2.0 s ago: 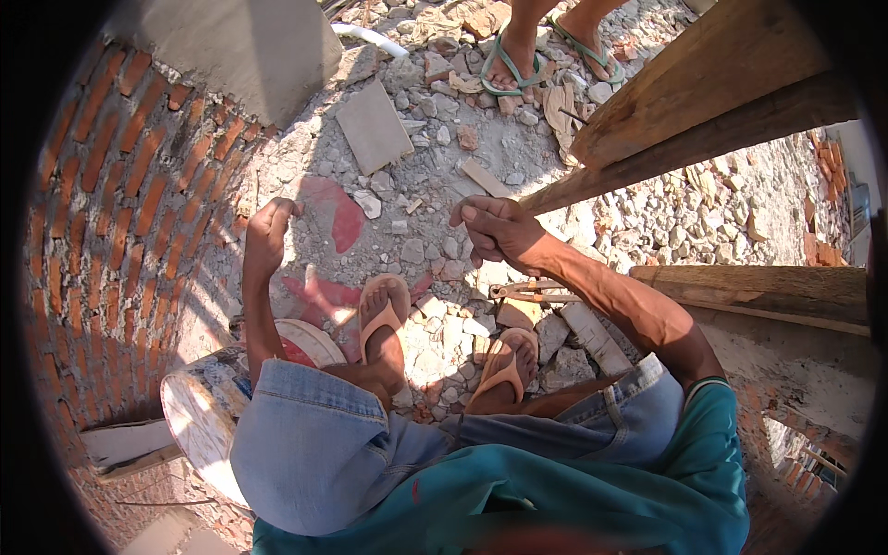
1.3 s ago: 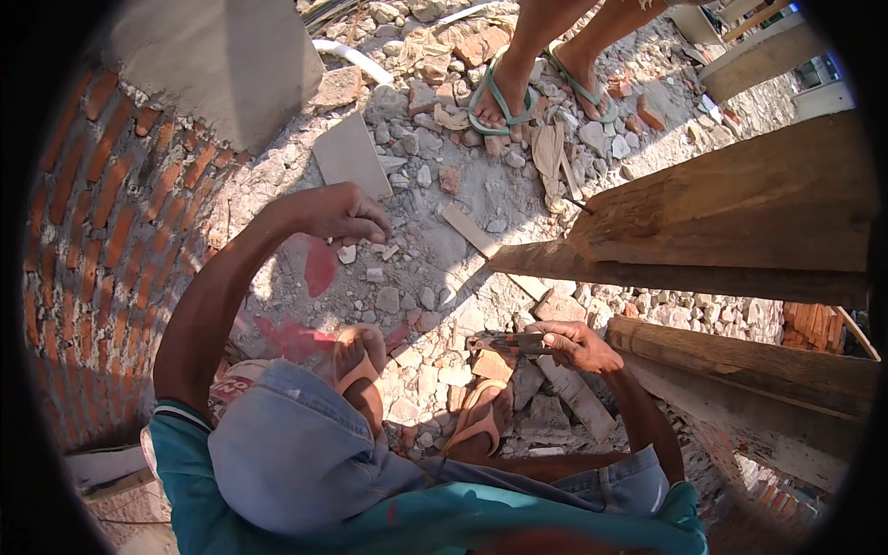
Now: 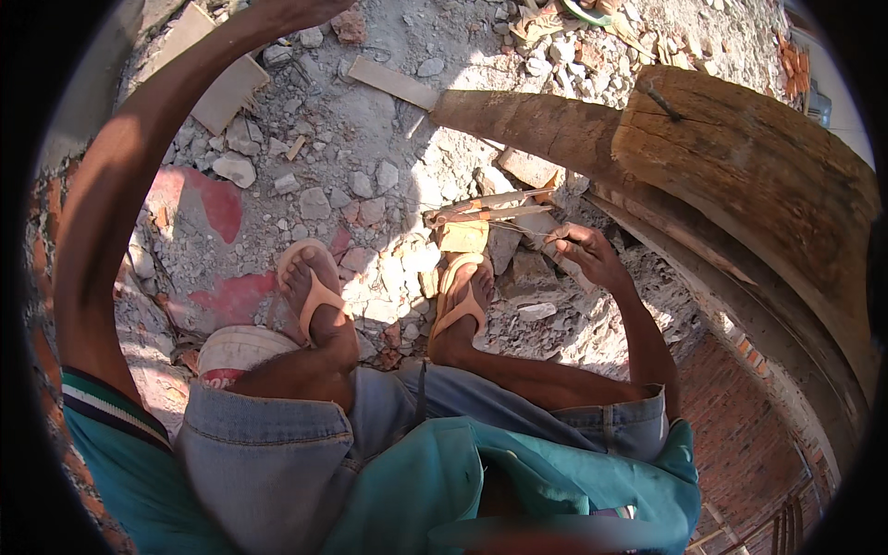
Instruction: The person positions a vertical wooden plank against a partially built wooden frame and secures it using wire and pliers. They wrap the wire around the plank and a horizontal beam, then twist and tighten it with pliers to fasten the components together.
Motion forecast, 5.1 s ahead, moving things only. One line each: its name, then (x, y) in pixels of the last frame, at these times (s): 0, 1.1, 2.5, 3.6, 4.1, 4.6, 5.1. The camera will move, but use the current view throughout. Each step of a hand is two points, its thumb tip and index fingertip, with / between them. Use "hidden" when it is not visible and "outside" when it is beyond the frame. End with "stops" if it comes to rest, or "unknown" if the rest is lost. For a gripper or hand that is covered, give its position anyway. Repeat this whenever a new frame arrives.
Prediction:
left hand: outside (319, 313)/(297, 311) (361, 215)/(360, 210) (203, 184)/(220, 185) (228, 188)/(243, 196) (208, 274)/(205, 259) outside
right hand: (556, 243)/(551, 244) (507, 287)/(506, 288) (551, 215)/(535, 198) (627, 271)/(626, 275) (473, 256)/(474, 244) (482, 248)/(493, 253) (551, 259)/(564, 237)

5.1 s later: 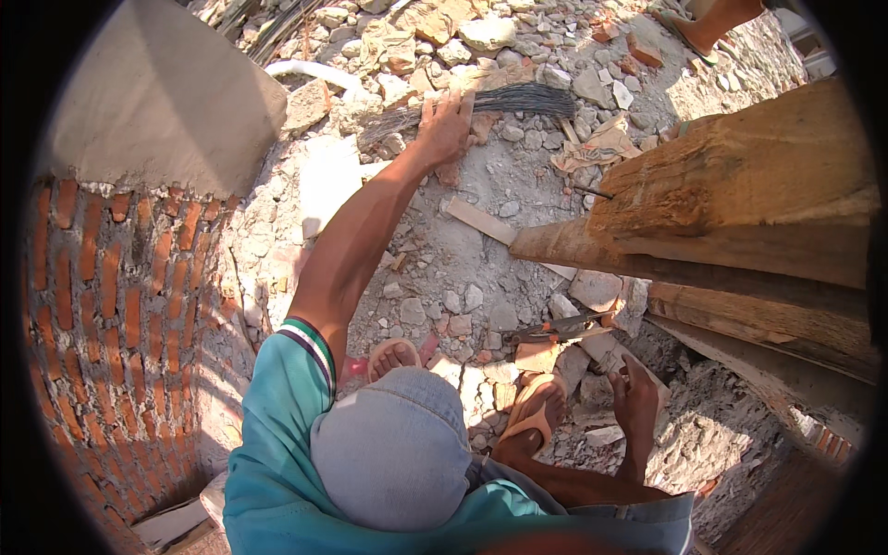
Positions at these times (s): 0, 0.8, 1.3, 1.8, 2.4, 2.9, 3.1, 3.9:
looped bundle of dark wire: (479, 104) (358, 281) (427, 281) (416, 272) (313, 244) (302, 340) stops
thin tie wire strands: hidden hidden hidden (549, 306) (589, 336) (669, 464) (634, 415) (448, 281)
left hand: (469, 122)/(474, 97) (284, 300)/(271, 294) (340, 281)/(332, 272) (328, 268)/(320, 262) (265, 249)/(261, 241) (579, 483)/(604, 368) (620, 449)/(617, 423) (263, 140)/(279, 138)
right hand: (615, 379)/(627, 357) (480, 323)/(480, 294) (533, 313)/(525, 320) (587, 310)/(575, 315) (716, 354)/(706, 351) (710, 481)/(699, 449) (640, 421)/(649, 399) (525, 352)/(509, 346)

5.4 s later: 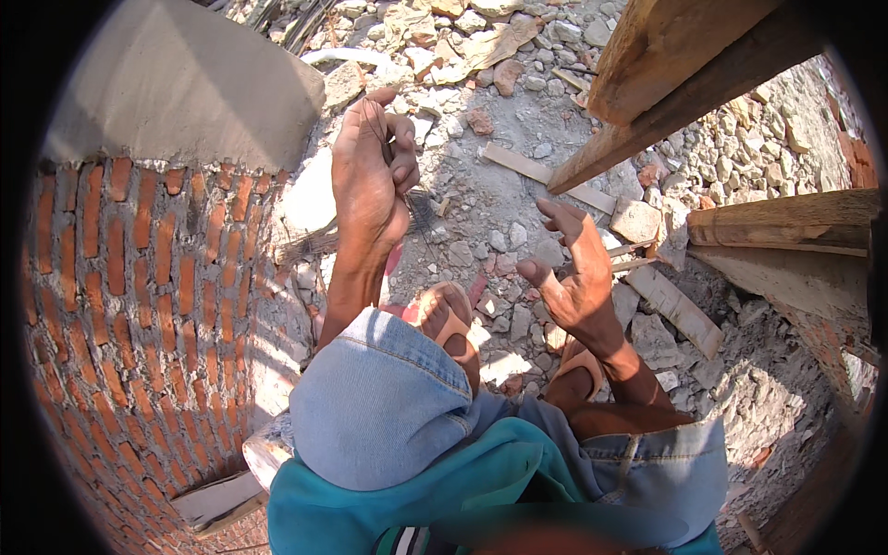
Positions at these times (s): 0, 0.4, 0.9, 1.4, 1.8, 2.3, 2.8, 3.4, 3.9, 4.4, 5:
thin tie wire strands: (380, 132) (552, 179) (601, 259) (550, 342) (552, 316) (540, 327) (514, 257) (492, 266) (522, 298) (545, 285) (572, 249)
left hand: (366, 102)/(396, 98) (541, 174)/(543, 168) (564, 264)/(557, 263) (413, 244)/(407, 238) (448, 221)/(447, 207) (523, 331)/(522, 329) (423, 240)/(440, 223) (333, 184)/(337, 190) (502, 306)/(498, 328) (534, 287)/(536, 297) (543, 266)/(536, 278)
right hand: (518, 262)/(543, 206) (547, 212)/(563, 184) (627, 264)/(623, 253) (558, 351)/(558, 346) (569, 329)/(563, 319) (561, 339)/(550, 328) (596, 258)/(594, 250) (662, 286)/(656, 269) (566, 303)/(564, 293) (575, 289)/(570, 265) (602, 258)/(613, 215)

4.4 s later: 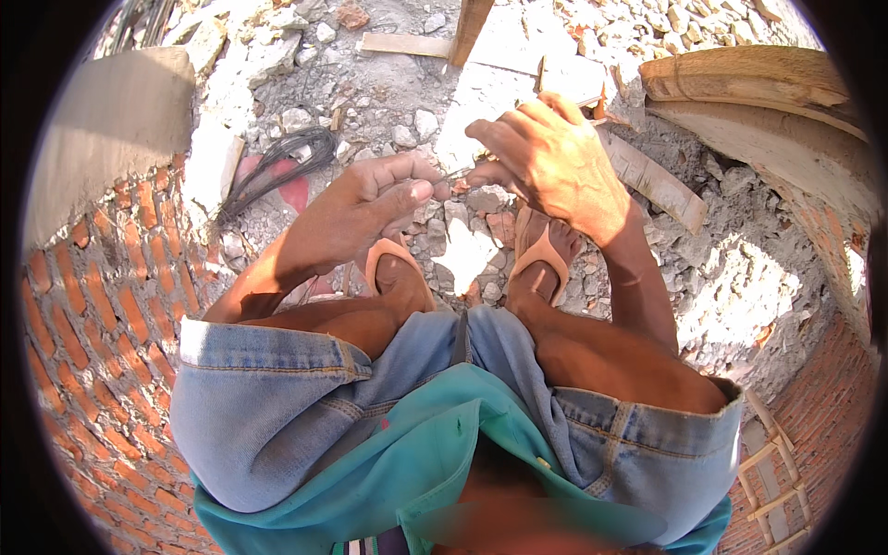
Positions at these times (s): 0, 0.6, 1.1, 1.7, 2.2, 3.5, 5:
thin tie wire strands: (452, 178) (478, 124) (475, 104) (475, 99) (466, 99) (243, 22) hidden
left hand: (432, 186)/(445, 195) (438, 156)/(440, 172) (454, 118)/(463, 133) (457, 118)/(472, 133) (452, 118)/(462, 134) (180, 2)/outside outside
right hand: (498, 173)/(481, 145) (517, 127)/(520, 66) (511, 124)/(541, 53) (504, 130)/(516, 65) (496, 129)/(496, 64) (406, 149)/(367, 82) outside

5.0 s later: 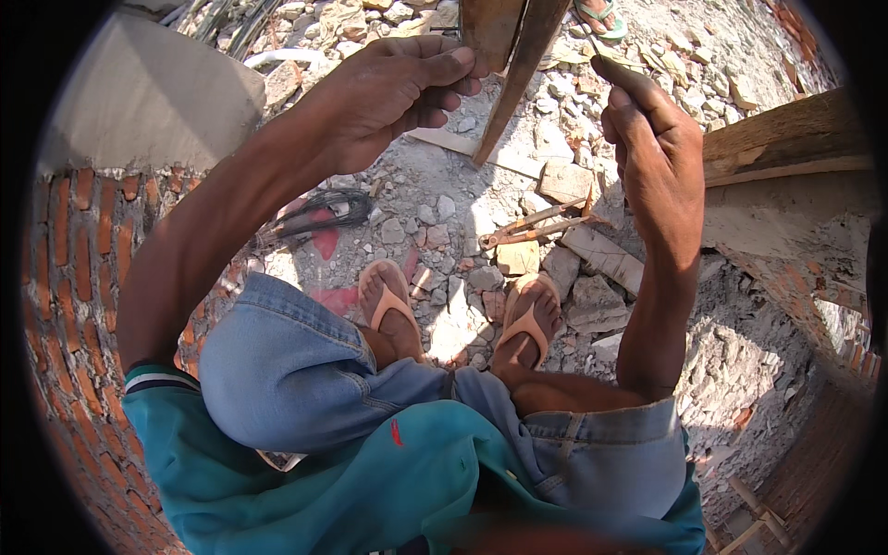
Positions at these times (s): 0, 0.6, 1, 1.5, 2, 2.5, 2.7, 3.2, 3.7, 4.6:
thin tie wire strands: (562, 35) (590, 98) (568, 86) (584, 81) (537, 99) (528, 77) (523, 74) (513, 66) (527, 68) (530, 70)
left hand: (480, 50)/(483, 77) (508, 55)/(514, 70) (534, 69)/(539, 87) (519, 71)/(525, 88) (521, 62)/(519, 90) (511, 62)/(514, 81) (511, 65)/(506, 82) (507, 88)/(496, 90) (521, 85)/(542, 101) (493, 78)/(499, 28)
right hand: (617, 94)/(599, 62) (626, 248)/(604, 193) (593, 230)/(575, 166) (647, 221)/(621, 180) (514, 266)/(518, 190) (541, 120)/(558, 79) (537, 105)/(549, 86) (548, 74)/(534, 97) (534, 90)/(540, 71) (533, 81)/(539, 79)

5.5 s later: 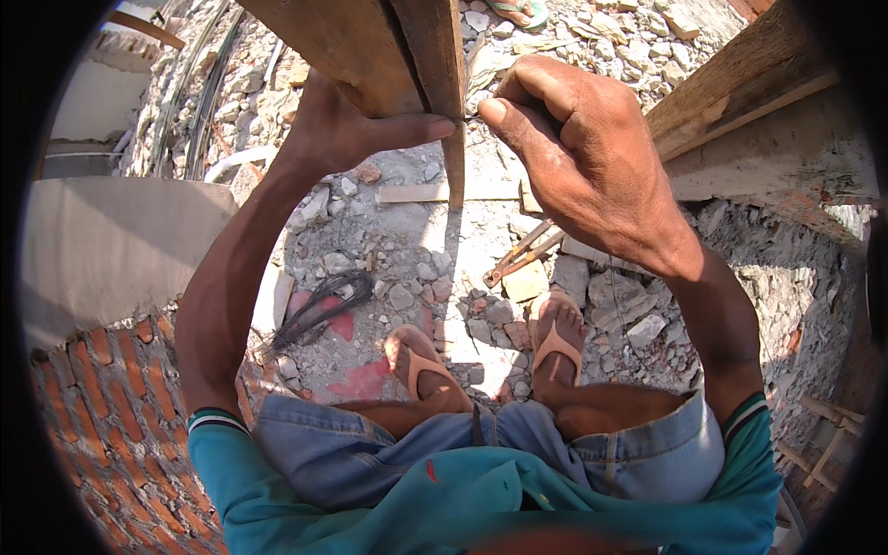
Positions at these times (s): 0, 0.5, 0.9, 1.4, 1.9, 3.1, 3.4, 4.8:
orange-banded metal pliers: (524, 253) (524, 253) (524, 253) (571, 247) (578, 171) (552, 223) (556, 222) (539, 193)
thin tie wire strands: (469, 118) (496, 229) (470, 160) (470, 160) (470, 160) (466, 144) (466, 144) (455, 130)
left hand: (442, 134)/(424, 59) (438, 116)/(418, 39) (445, 84)/(403, 3) (460, 72)/outside (414, 130)/(400, 60) (407, 128)/(408, 70) (406, 128)/(405, 79) (499, 136)/(544, 190)
right hand: (488, 115)/(521, 116) (539, 285)/(515, 298) (590, 240)/(562, 221) (604, 265)/(598, 237) (577, 217)/(563, 212) (601, 280)/(537, 221) (597, 273)/(538, 235) (582, 311)/(579, 262)

